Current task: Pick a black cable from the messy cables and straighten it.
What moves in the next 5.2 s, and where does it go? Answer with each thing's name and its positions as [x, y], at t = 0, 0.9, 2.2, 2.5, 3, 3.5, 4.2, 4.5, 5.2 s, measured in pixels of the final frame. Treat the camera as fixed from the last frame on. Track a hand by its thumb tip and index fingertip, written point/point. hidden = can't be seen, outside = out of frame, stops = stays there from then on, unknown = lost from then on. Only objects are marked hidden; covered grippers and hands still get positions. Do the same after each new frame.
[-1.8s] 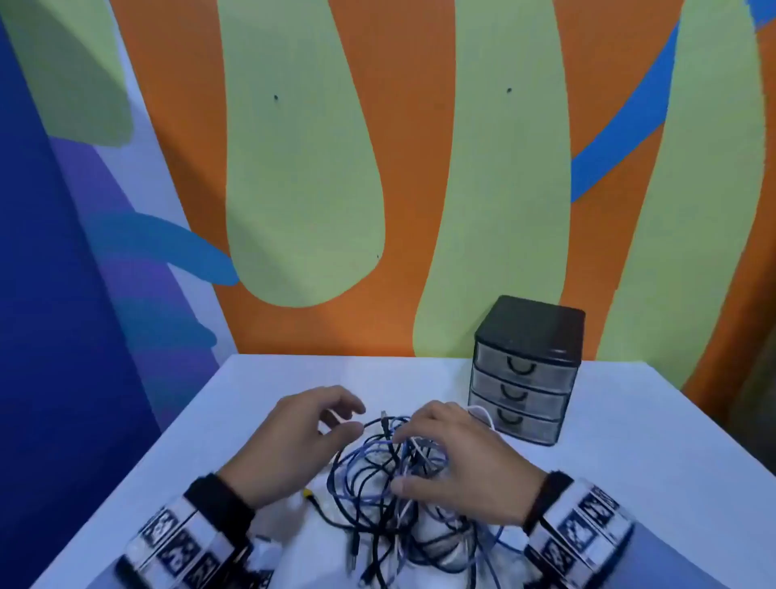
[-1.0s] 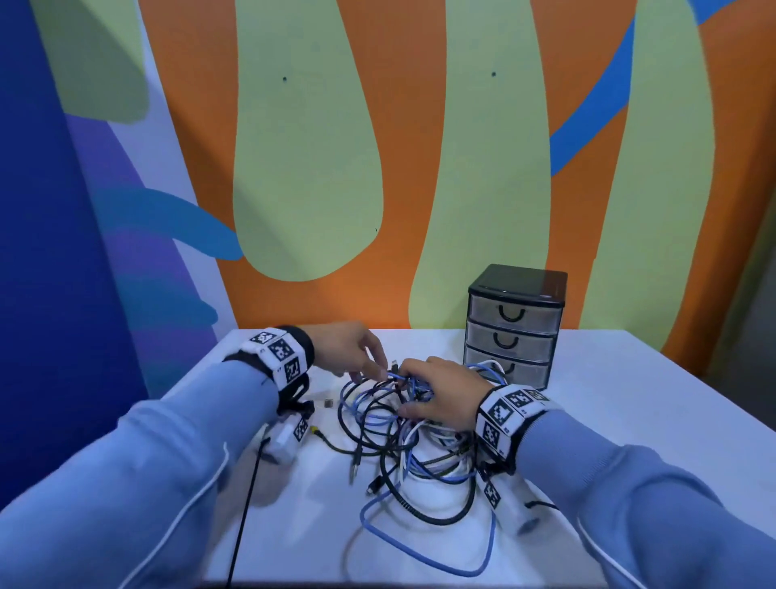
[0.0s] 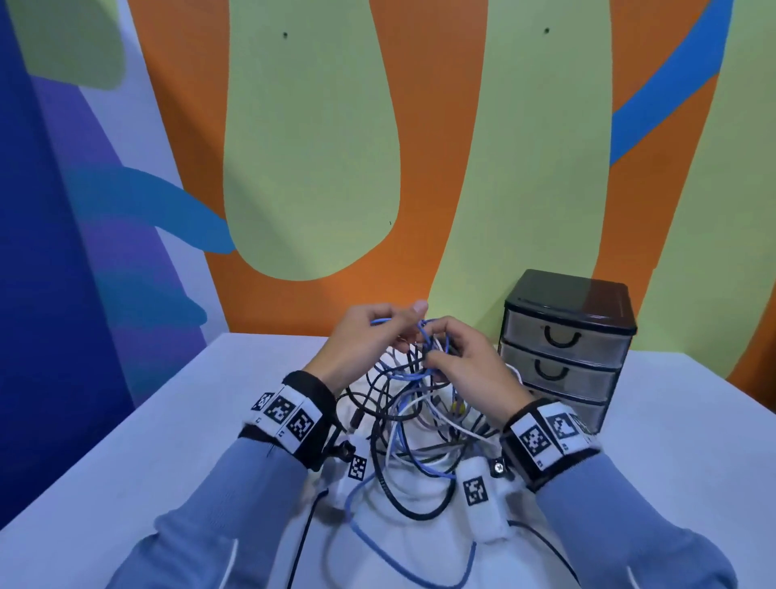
black cable with yellow plugs: [436, 419] [443, 436] [437, 421] [438, 424] [424, 416] [422, 406] [459, 322] [469, 319] [410, 296]
tangle of blue, black and white cables: [412, 413] [417, 421] [416, 404] [419, 412] [410, 401] [417, 396] [417, 393] [409, 391] [403, 422]
left hand: [418, 300]/[417, 334] [395, 300]/[393, 335] [382, 310]/[375, 309] [392, 324]/[396, 303] [373, 298]/[370, 278] [361, 295]/[363, 269] [336, 318]/[335, 304] [315, 321]/[318, 308] [390, 289]/[386, 298]
right hand: [428, 357]/[419, 343] [432, 357]/[433, 325] [433, 355]/[433, 344] [434, 348]/[460, 330] [442, 331]/[436, 328] [449, 342]/[448, 345] [507, 306]/[502, 312] [531, 295]/[522, 302] [440, 340]/[433, 302]

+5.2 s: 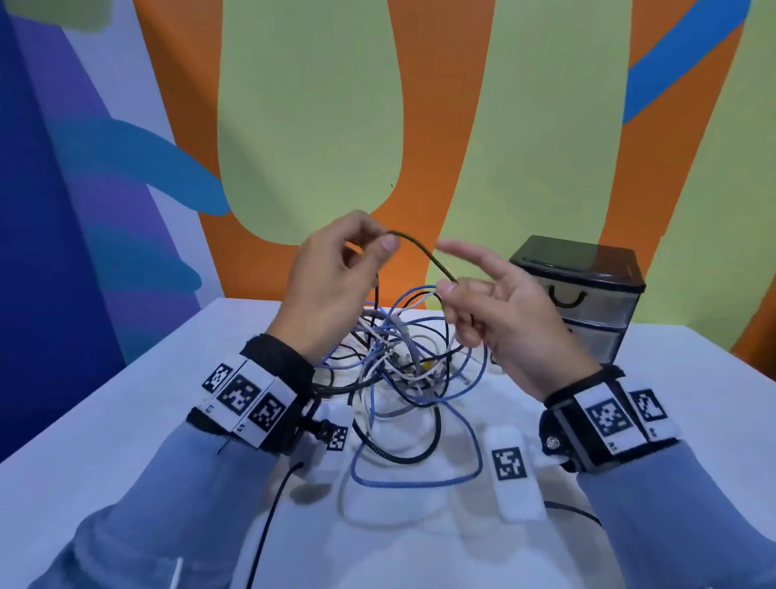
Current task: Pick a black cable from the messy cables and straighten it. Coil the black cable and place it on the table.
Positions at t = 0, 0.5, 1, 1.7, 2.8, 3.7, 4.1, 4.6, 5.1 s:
black cable with yellow plugs: [412, 240] [377, 214] [436, 271] [378, 224] [343, 224] [365, 165] [266, 252] [364, 383] [448, 277]
tangle of blue, black and white cables: [403, 367] [394, 367] [405, 381] [405, 381] [405, 381] [405, 381] [387, 376] [396, 386] [446, 391]
left hand: [391, 236]/[387, 247] [302, 233]/[304, 229] [430, 264]/[426, 265] [299, 219]/[295, 208] [264, 169]/[286, 197] [321, 183]/[328, 191] [254, 250]/[261, 256] [432, 277]/[389, 306] [438, 268]/[435, 283]
right hand: [442, 289]/[435, 252] [468, 262]/[457, 265] [441, 275]/[435, 275] [459, 275]/[452, 277] [426, 294]/[418, 305] [434, 279]/[421, 301] [385, 359]/[395, 299] [399, 359]/[426, 347] [442, 295]/[454, 241]

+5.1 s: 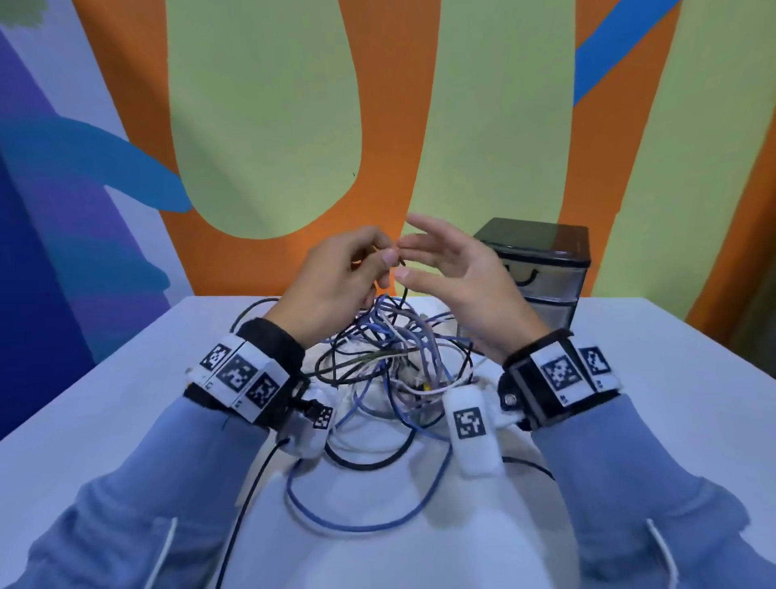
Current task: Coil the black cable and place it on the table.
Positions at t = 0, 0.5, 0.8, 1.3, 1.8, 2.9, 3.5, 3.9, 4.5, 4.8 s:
black cable with yellow plugs: [401, 262] [361, 223] [252, 218] [367, 251] [395, 233] [426, 305] [379, 247] [441, 291] [388, 284] [398, 282]
tangle of blue, black and white cables: [394, 370] [394, 373] [414, 371] [400, 376] stops
left hand: [392, 254]/[390, 269] [331, 176]/[335, 197] [151, 138]/[162, 159] [357, 240]/[358, 249] [355, 246]/[354, 257] [421, 300]/[405, 326] [333, 217]/[328, 248] [421, 312]/[395, 337] [343, 221]/[338, 245] [363, 238]/[379, 231]
right hand: [395, 280]/[407, 226] [394, 291]/[382, 296] [424, 287]/[407, 297] [408, 259]/[409, 278] [443, 224]/[443, 265] [423, 253]/[402, 245] [399, 252]/[360, 262] [454, 239]/[433, 230] [386, 268]/[367, 293] [410, 244]/[413, 273]

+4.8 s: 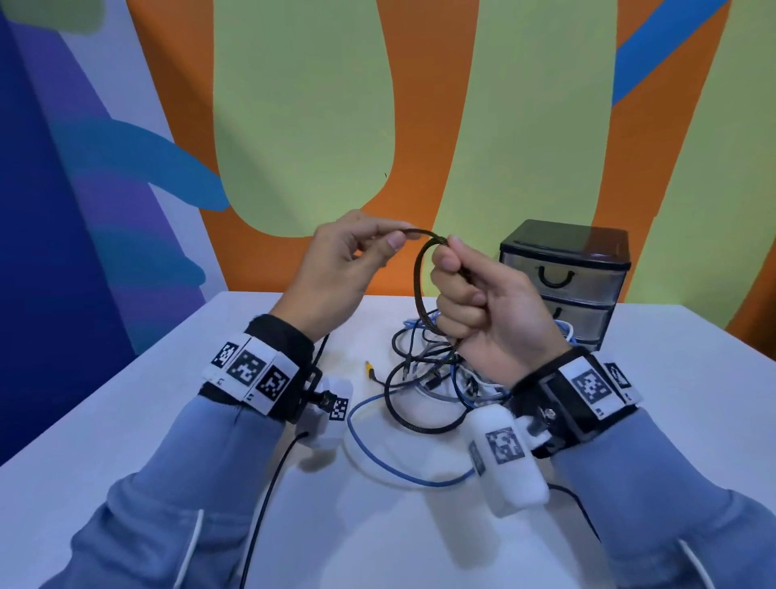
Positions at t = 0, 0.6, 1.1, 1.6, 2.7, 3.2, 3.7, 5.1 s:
black cable with yellow plugs: [436, 279] [441, 279] [437, 276] [444, 265] [442, 260] [430, 275] [438, 288] [466, 267]
left hand: [402, 236]/[418, 229] [424, 282]/[437, 248] [438, 268]/[446, 267] [377, 237]/[391, 224] [386, 280]/[400, 268] [433, 290]/[428, 239] [435, 282]/[440, 282] [456, 295]/[461, 285]
right hand: [450, 242]/[453, 270] [462, 243]/[445, 267] [462, 246]/[444, 288] [479, 243]/[467, 256] [477, 236]/[460, 251] [461, 247]/[440, 279] [452, 260]/[433, 288] [460, 247]/[441, 240]

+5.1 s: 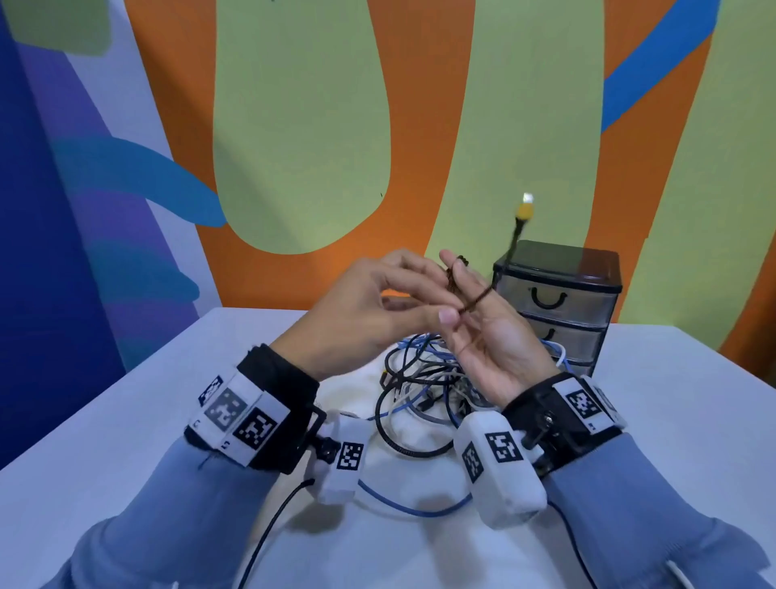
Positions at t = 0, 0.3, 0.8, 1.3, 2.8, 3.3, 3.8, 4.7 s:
black cable with yellow plugs: [458, 289] [432, 299] [426, 293] [433, 295] [425, 317] [424, 306] [440, 299] [452, 299]
left hand: [448, 317]/[452, 307] [449, 324]/[443, 310] [423, 312]/[420, 278] [394, 257]/[402, 259] [416, 303]/[407, 269] [407, 295]/[408, 262] [386, 242]/[388, 264] [403, 260]/[415, 258]
right hand: [453, 268]/[434, 261] [437, 273]/[415, 268] [433, 277]/[418, 278] [455, 275]/[452, 276] [440, 275]/[434, 300] [437, 272]/[431, 276] [450, 272]/[437, 258] [471, 281]/[456, 262]

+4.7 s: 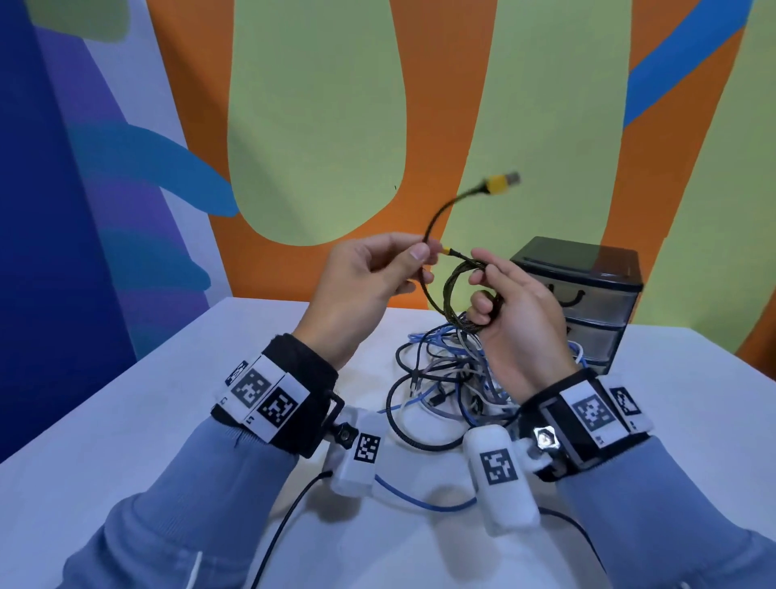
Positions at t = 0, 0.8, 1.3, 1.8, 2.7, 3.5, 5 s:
black cable with yellow plugs: [468, 294] [431, 289] [439, 297] [456, 298] [418, 308] [423, 318] [449, 309]
left hand: [421, 252]/[432, 250] [424, 282]/[426, 283] [403, 274]/[408, 261] [367, 242]/[367, 238] [404, 273]/[408, 265] [420, 308]/[412, 269] [434, 307]/[435, 292]
right hand: [488, 276]/[472, 257] [449, 279]/[428, 257] [462, 273]/[443, 251] [474, 276]/[458, 260] [425, 296]/[424, 289] [458, 276]/[438, 269] [457, 279]/[450, 262]

